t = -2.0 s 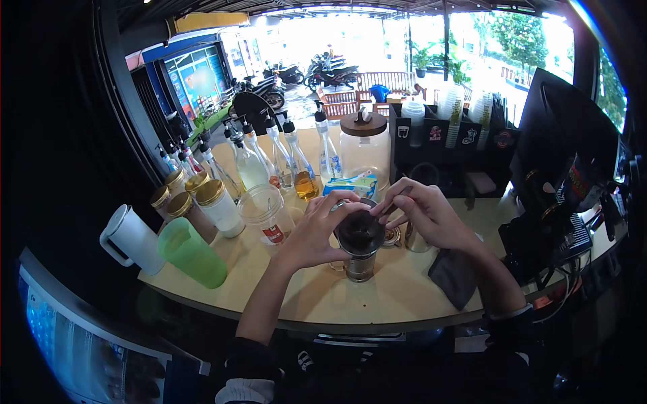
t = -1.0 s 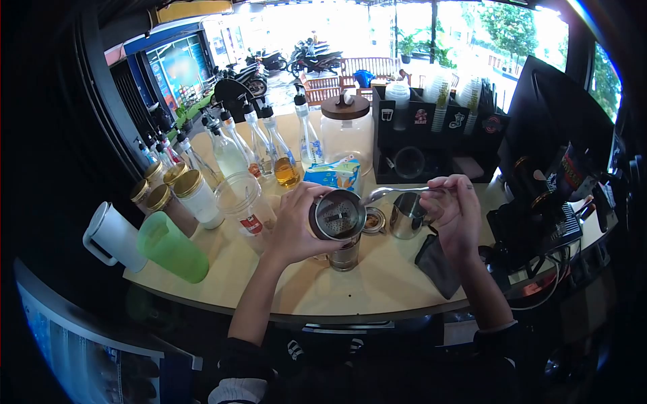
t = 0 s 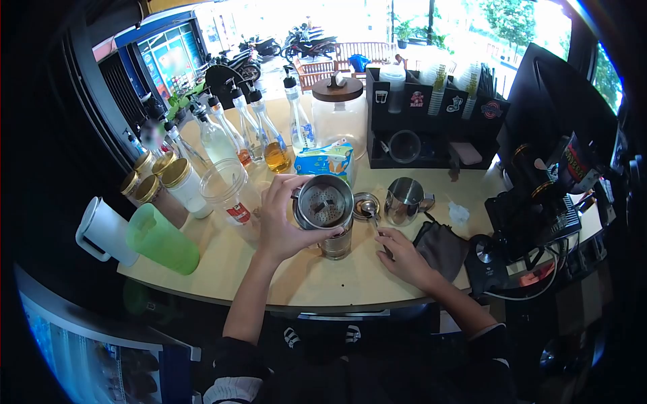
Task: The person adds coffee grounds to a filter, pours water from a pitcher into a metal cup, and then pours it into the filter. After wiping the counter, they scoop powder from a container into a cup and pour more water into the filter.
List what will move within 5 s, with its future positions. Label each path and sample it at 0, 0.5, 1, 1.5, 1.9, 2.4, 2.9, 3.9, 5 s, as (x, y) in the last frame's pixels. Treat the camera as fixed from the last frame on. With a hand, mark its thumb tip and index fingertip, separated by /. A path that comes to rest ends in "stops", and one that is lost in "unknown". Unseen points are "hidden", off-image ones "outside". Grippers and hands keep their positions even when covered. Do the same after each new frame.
small steel pitcher: (403, 201) (403, 201) (408, 198) (396, 163) (376, 160) (368, 161) (354, 154) (355, 165) (379, 165)
right hand: (380, 252)/(378, 238) (431, 197)/(431, 191) (430, 186)/(430, 196) (418, 140)/(429, 149) (390, 137)/(415, 144) (380, 141)/(402, 144) (365, 132)/(387, 135) (368, 143)/(392, 148) (395, 137)/(408, 150)

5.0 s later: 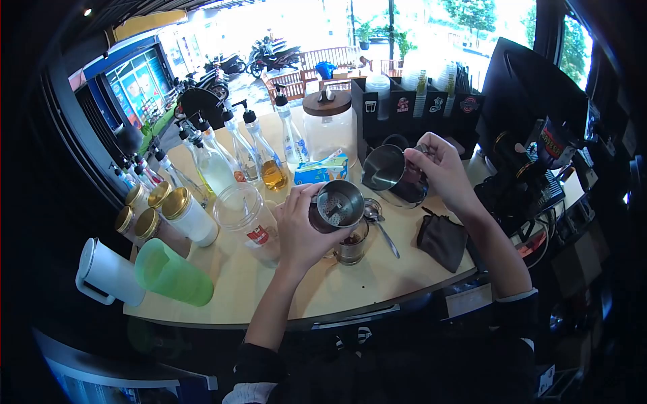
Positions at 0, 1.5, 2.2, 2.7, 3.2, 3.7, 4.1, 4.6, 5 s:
metal coffee drip filter: (337, 206) (347, 216) (345, 225) stops
small steel pitcher: (394, 174) (400, 198) stops
dark grey cloth: (441, 240) (441, 240) (446, 252) (387, 299) (363, 297) (328, 301) (441, 266) (438, 247) (436, 251)
left hand: (351, 224)/(323, 185) (361, 233)/(329, 192) (328, 257)/(287, 222) (303, 291)/(290, 275) (294, 296)/(285, 280) (285, 291)/(282, 278) (287, 291)/(283, 278) (289, 292)/(279, 279) (274, 275)/(234, 259)
right hand: (404, 147)/(416, 157) (419, 192)/(420, 189) (437, 259)/(437, 244) (387, 303)/(388, 289) (357, 306)/(357, 283) (322, 314)/(316, 296) (454, 257)/(451, 249) (423, 266)/(427, 244) (354, 253)/(351, 238)

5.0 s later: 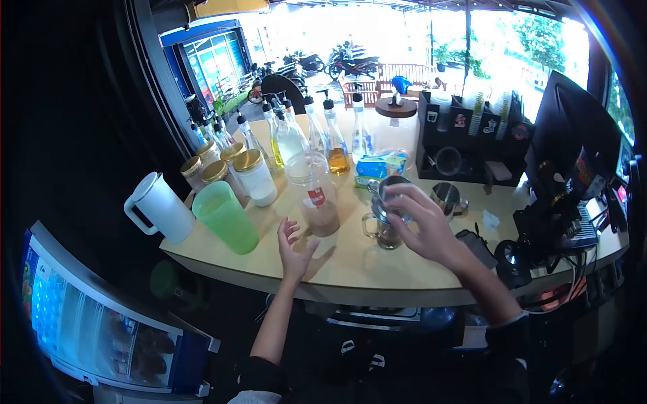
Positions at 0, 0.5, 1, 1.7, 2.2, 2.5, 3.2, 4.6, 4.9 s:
clear plastic powder container with red label: (313, 194) (321, 195) (330, 197) (332, 201) (332, 201) (333, 201) (332, 196) (324, 194) (324, 194)
white plastic spoon: hidden hidden hidden hidden hidden hidden (325, 182) (419, 176) (423, 177)
left hand: (318, 238)/(287, 216) (334, 226)/(319, 195) (337, 230)/(319, 189) (335, 231)/(317, 190) (335, 231)/(317, 189) (335, 231)/(317, 189) (337, 229)/(315, 193) (346, 225)/(331, 201) (345, 225)/(331, 202)
right hand: (393, 215)/(393, 202) (302, 175)/(304, 175) (335, 206)/(328, 200) (338, 209)/(336, 205) (335, 207)/(336, 203) (336, 207)/(337, 202) (337, 178)/(333, 175) (435, 185)/(427, 175) (439, 184)/(430, 175)

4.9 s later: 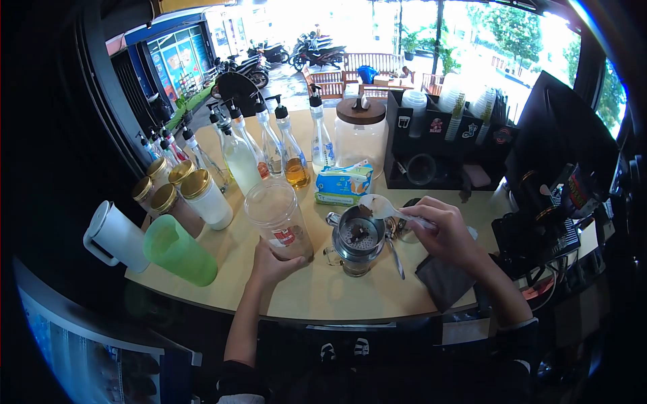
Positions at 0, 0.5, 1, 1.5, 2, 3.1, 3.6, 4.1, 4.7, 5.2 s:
small steel pitcher: (407, 224) (407, 224) (407, 224) (407, 224) (407, 224) (417, 210) (397, 205) stops
white plastic spoon: (393, 212) (394, 226) (308, 185) hidden hidden hidden hidden hidden hidden hidden
left hand: (305, 257)/(289, 230) (305, 258)/(288, 228) (303, 260)/(281, 222) (272, 257)/(251, 240) (358, 259)/(321, 208) (366, 257)/(343, 215) stops
right hand: (413, 220)/(403, 210) (417, 233)/(405, 225) (339, 189)/(326, 180) (278, 191)/(271, 183) (434, 197)/(437, 189) (441, 180)/(442, 194) (406, 176)/(423, 185) (397, 177)/(417, 186) (399, 177)/(420, 187) (402, 175)/(424, 184)

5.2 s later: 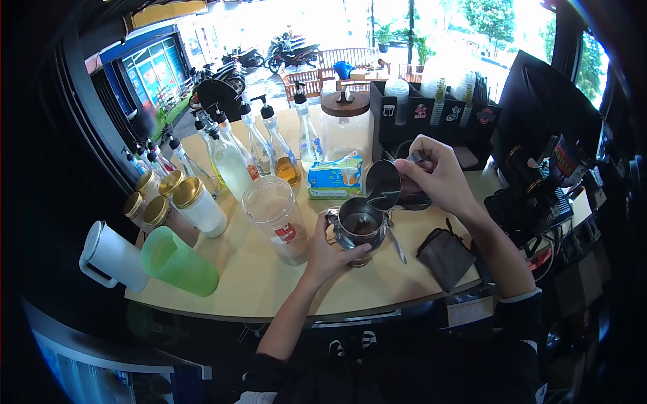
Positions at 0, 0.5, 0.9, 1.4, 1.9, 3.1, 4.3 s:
small steel pitcher: (393, 185) (394, 187) (392, 185) (395, 178) (399, 182) (401, 188) (429, 184)
right hand: (397, 159)/(419, 166) (398, 162)/(420, 167) (394, 160)/(414, 164) (398, 154)/(417, 159) (399, 159)/(422, 162) (402, 164)/(420, 167) (402, 236)/(394, 230)

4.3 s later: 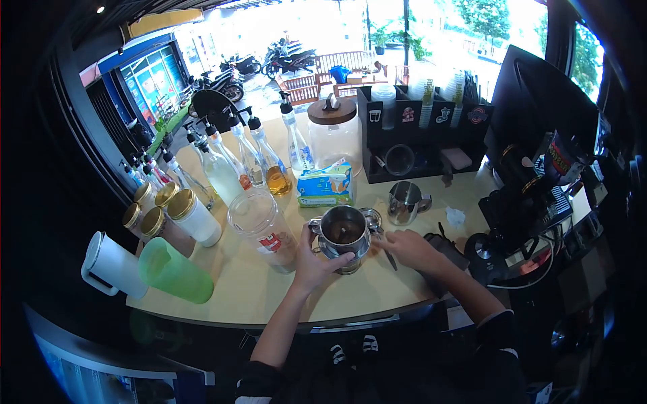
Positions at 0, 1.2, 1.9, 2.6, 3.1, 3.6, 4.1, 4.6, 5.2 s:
metal spoon: (387, 251) (361, 218) (361, 217) (357, 221) (354, 226) (354, 232) (352, 234) (353, 231) (362, 227)
right hand: (391, 243)/(383, 237) (363, 218)/(362, 214) (358, 220)/(360, 216) (356, 224)/(357, 217) (353, 228)/(357, 221) (352, 234)/(356, 226) (349, 238)/(352, 230) (350, 233)/(351, 225) (359, 231)/(360, 225)

